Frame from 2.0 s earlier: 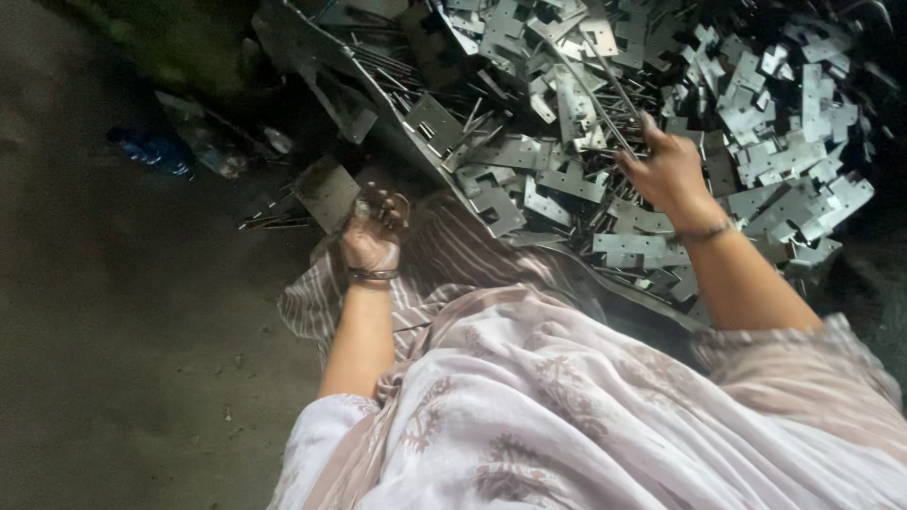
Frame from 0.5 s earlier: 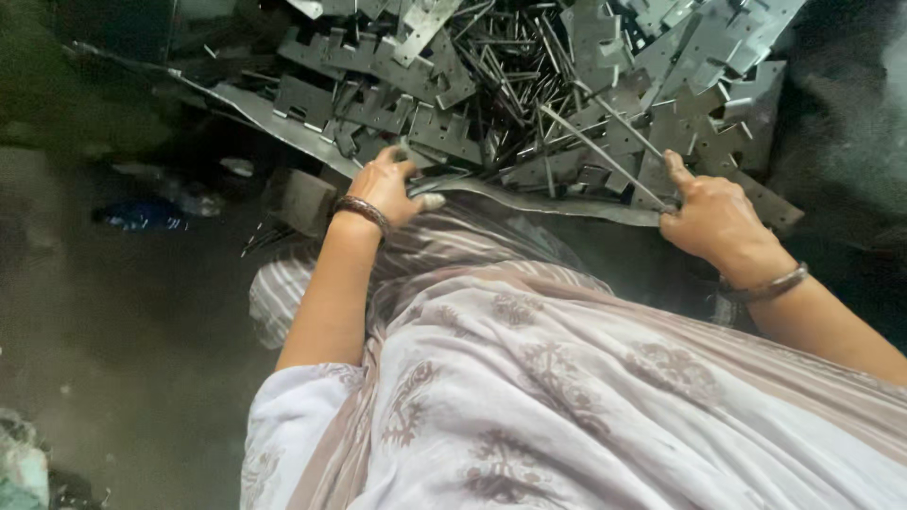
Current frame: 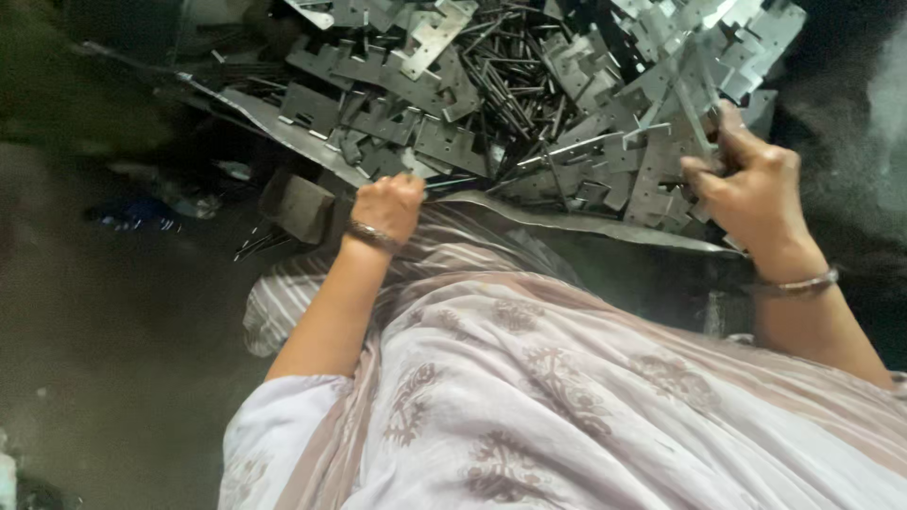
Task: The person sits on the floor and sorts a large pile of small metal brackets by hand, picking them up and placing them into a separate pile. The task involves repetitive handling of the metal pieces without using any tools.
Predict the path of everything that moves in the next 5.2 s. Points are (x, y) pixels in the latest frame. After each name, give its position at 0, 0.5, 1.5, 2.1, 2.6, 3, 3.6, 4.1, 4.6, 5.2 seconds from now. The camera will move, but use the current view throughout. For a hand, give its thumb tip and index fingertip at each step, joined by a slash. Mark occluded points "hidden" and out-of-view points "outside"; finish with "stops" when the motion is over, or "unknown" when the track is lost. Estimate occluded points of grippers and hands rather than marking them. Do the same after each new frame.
long U-shaped metal tongs: (694, 102) (350, 41) (240, 101) stops
notched metal hinge plate: hidden (468, 146) (465, 104) (421, 149) (692, 161) outside outside outside hidden hidden
notched metal hinge plate: hidden hidden (603, 13) (464, 143) (693, 144) outside outside outside hidden hidden
notched metal hinge plate: hidden hidden hidden hidden hidden (437, 137) (427, 120) (502, 141) (435, 131) (690, 96)
notched metal hinge plate: hidden hidden hidden hidden hidden hidden (652, 86) (684, 92) (587, 112) (693, 84)
left hand: (416, 194)/(412, 195) (462, 157)/(450, 128) (477, 80)/(478, 77) (454, 98)/(478, 84) (490, 155)/(468, 130) (459, 163)/(409, 101) (396, 70)/(423, 57) (508, 140)/(512, 136) (434, 106)/(444, 96) (423, 188)/(389, 158)
right hand: (687, 169)/(719, 109) (421, 81)/(426, 16) (633, 35)/outside (506, 161)/(483, 103) (686, 143)/(679, 123) outside (646, 110)/(661, 88) (683, 133)/(689, 92) (591, 161)/(588, 109) (714, 144)/(714, 112)

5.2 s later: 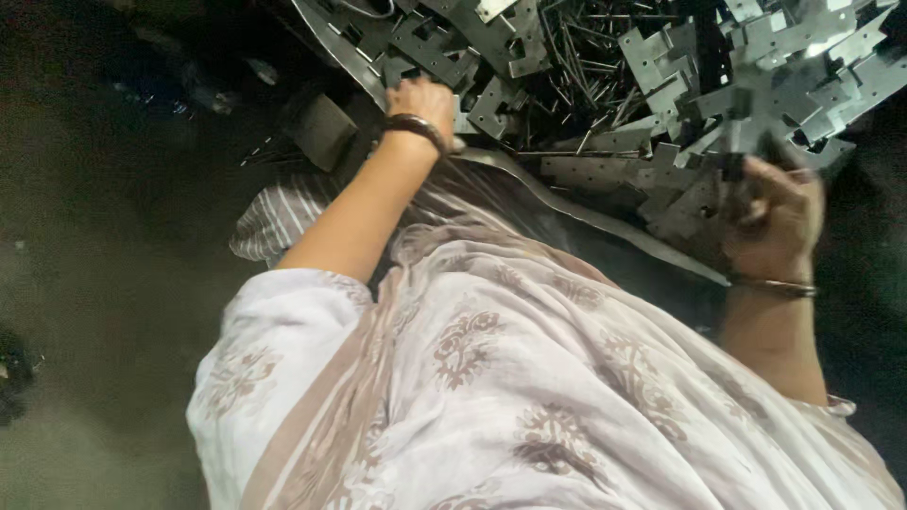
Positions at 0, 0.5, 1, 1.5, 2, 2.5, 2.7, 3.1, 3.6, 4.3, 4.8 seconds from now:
notched metal hinge plate: hidden hidden (483, 42) (501, 115) (459, 47) hidden hidden hidden hidden hidden hidden
notched metal hinge plate: hidden hidden (595, 156) (727, 118) (692, 109) (637, 65) (724, 75) (780, 89) (703, 91) outside outside
left hand: (457, 145)/(431, 104) (468, 72)/(478, 65) (489, 4)/outside (510, 119)/(515, 111) (459, 42)/(456, 21) (546, 77)/(524, 47) (546, 122)/(559, 89) (536, 105)/(546, 77) (604, 65)/(576, 30) (561, 29)/(573, 18) (472, 84)/(472, 48)
right hand: (757, 175)/(764, 146) (858, 188)/(902, 136) (612, 177)/(610, 170) (715, 153)/(718, 134) (688, 140)/(683, 125) (669, 107)/(655, 83) (727, 104)/(738, 95) (763, 112)/(778, 78) (743, 121)/(759, 90) (732, 100)/(723, 76) (719, 98)/(734, 91)

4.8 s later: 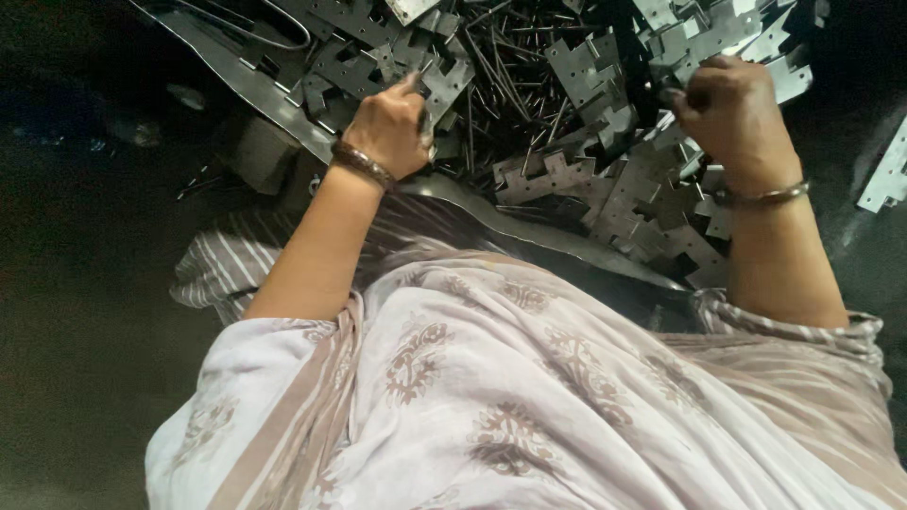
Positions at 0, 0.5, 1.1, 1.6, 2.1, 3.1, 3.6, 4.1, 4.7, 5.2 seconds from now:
notched metal hinge plate: (414, 88) (381, 60) (559, 69) (592, 112) (668, 115) (878, 121) (878, 121) hidden hidden hidden
notched metal hinge plate: (704, 64) (730, 93) (728, 110) (605, 120) (679, 122) (878, 127) (878, 127) hidden hidden hidden
notched metal hinge plate: hidden hidden hidden hidden (457, 102) (422, 19) (491, 93) (721, 79) (885, 149) (885, 149)
notched metal hinge plate: hidden hidden hidden hidden hidden (646, 67) (593, 75) (732, 73) (897, 141) (897, 141)
left hand: (427, 115)/(423, 82) (421, 99)/(419, 50) (539, 73)/(556, 49) (614, 139)/(588, 101) (454, 151)/(461, 123) (434, 15)/(439, 4) (469, 68)/(486, 55) (470, 97)/(442, 53) (463, 115)/(450, 88) (498, 122)/(489, 91)
right hand: (666, 104)/(679, 96) (730, 125)/(746, 84) (731, 129)/(733, 98) (617, 158)/(615, 119) unknown

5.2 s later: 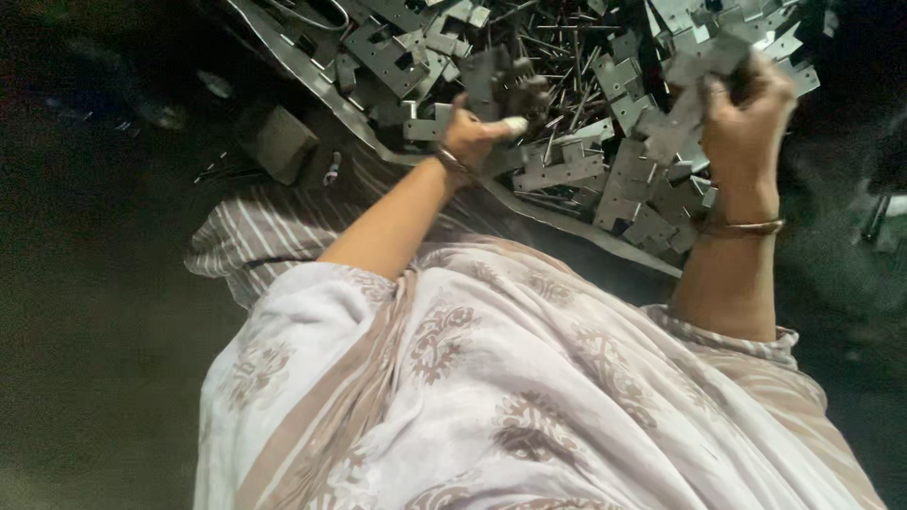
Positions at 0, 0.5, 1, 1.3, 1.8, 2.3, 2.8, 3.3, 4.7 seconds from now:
notched metal hinge plate: (489, 85) (580, 117) (778, 164) (902, 193) hidden hidden hidden hidden hidden
notched metal hinge plate: (694, 93) (600, 116) (792, 167) outside hidden hidden hidden hidden hidden
notched metal hinge plate: hidden hidden hidden (493, 92) (497, 125) (513, 125) (534, 89) outside hidden
notched metal hinge plate: hidden hidden hidden (636, 199) (616, 190) (670, 89) (550, 96) outside hidden
left hand: (516, 127)/(509, 94) (578, 150)/(552, 104) (479, 130)/(482, 114) (515, 98)/(507, 56) (508, 137)/(512, 136) (529, 118)/(551, 116) (544, 107)/(542, 94) (417, 74)/(417, 58) (524, 82)/(528, 70)
right hand: (711, 74)/(717, 61) (608, 159)/(613, 96) outside (662, 175)/(669, 127) (622, 186)/(613, 175) (682, 92)/(702, 52) (570, 141)/(551, 95) outside (673, 133)/(692, 97)

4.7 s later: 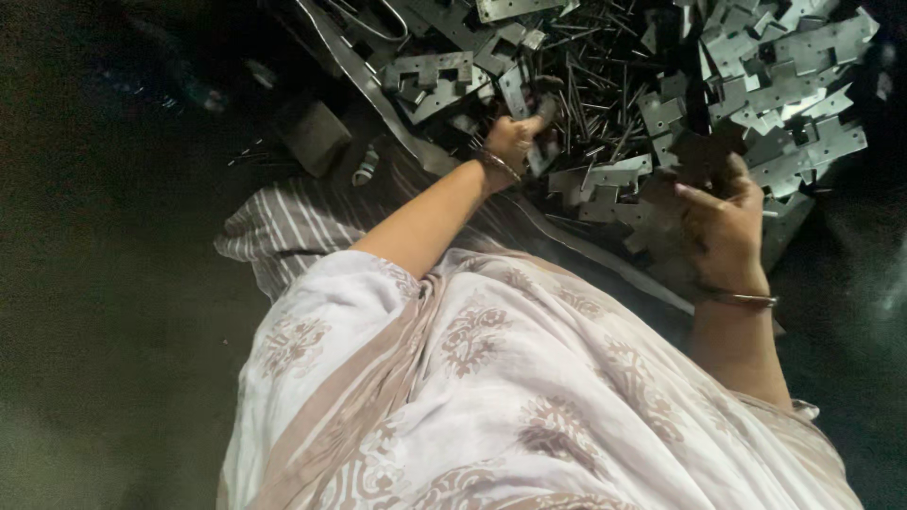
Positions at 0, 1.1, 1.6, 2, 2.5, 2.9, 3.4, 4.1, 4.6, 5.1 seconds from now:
notched metal hinge plate: (520, 111) outside stops
notched metal hinge plate: (697, 163) outside stops
notched metal hinge plate: hidden (538, 91) (575, 59) (579, 81) (559, 167) outside outside stops
notched metal hinge plate: hidden hidden (761, 159) (784, 187) (564, 177) outside outside stops
notched metal hinge plate: hidden hidden hidden hidden hidden hidden hidden (829, 200) (804, 190) (777, 193)
notched metal hinge plate: hidden hidden hidden hidden hidden hidden hidden hidden (640, 157) (605, 54)
left hand: (549, 114)/(553, 103) (519, 101)/(525, 93) (561, 84)/(573, 67) (572, 90)/(591, 61) (582, 152)/(592, 171) (446, 119)/(440, 77) (533, 151)/(537, 150) (597, 166)/(671, 151) (619, 171)/(619, 169) (636, 91)/(648, 68)
right hand: (690, 178)/(710, 146) (705, 192)/(784, 157) (732, 190)/(789, 163) (810, 172)/(840, 139) (552, 210)/(557, 153) outside (700, 159)/(752, 161) (858, 204)/(870, 198) (827, 188)/(832, 173) (814, 180)/(807, 174)

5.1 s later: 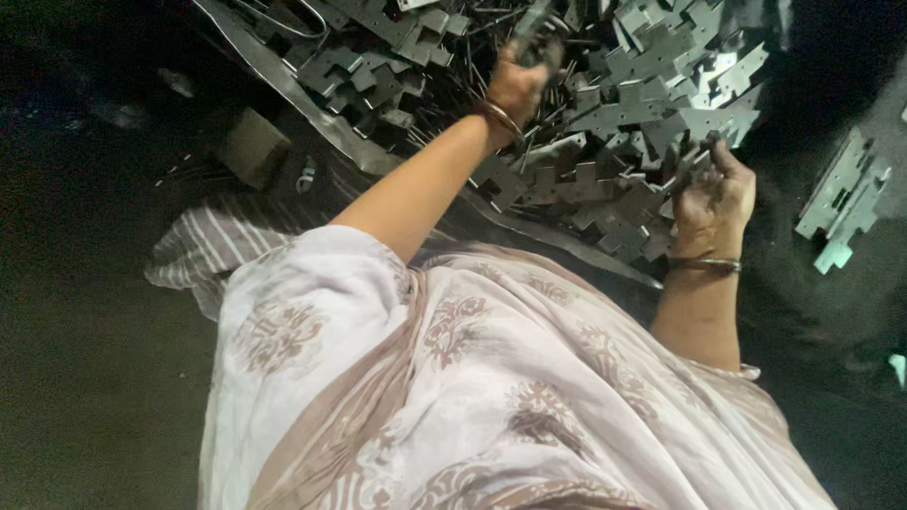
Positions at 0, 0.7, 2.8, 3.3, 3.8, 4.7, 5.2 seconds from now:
notched metal hinge plate: (692, 159) (707, 165) (511, 139) (639, 152) (827, 282) hidden hidden
notched metal hinge plate: hidden hidden (498, 131) (633, 164) (821, 283) hidden hidden
notched metal hinge plate: hidden hidden hidden hidden (365, 95) (486, 103) (486, 143)
notched metal hinge plate: hidden hidden hidden hidden hidden (611, 119) (624, 149)
left hand: (561, 67)/(570, 44) (469, 203)/(506, 175) (519, 121)/(541, 142) (366, 105)/(337, 63) (360, 121)/(364, 98) (489, 129)/(478, 104) (490, 160)/(493, 132)
right hand: (720, 144)/(715, 140) (703, 203)/(719, 171) (501, 174)/(513, 106) (641, 178)/(646, 142) (867, 296)/(888, 289) (610, 145)/(604, 131) (649, 165)/(647, 146)

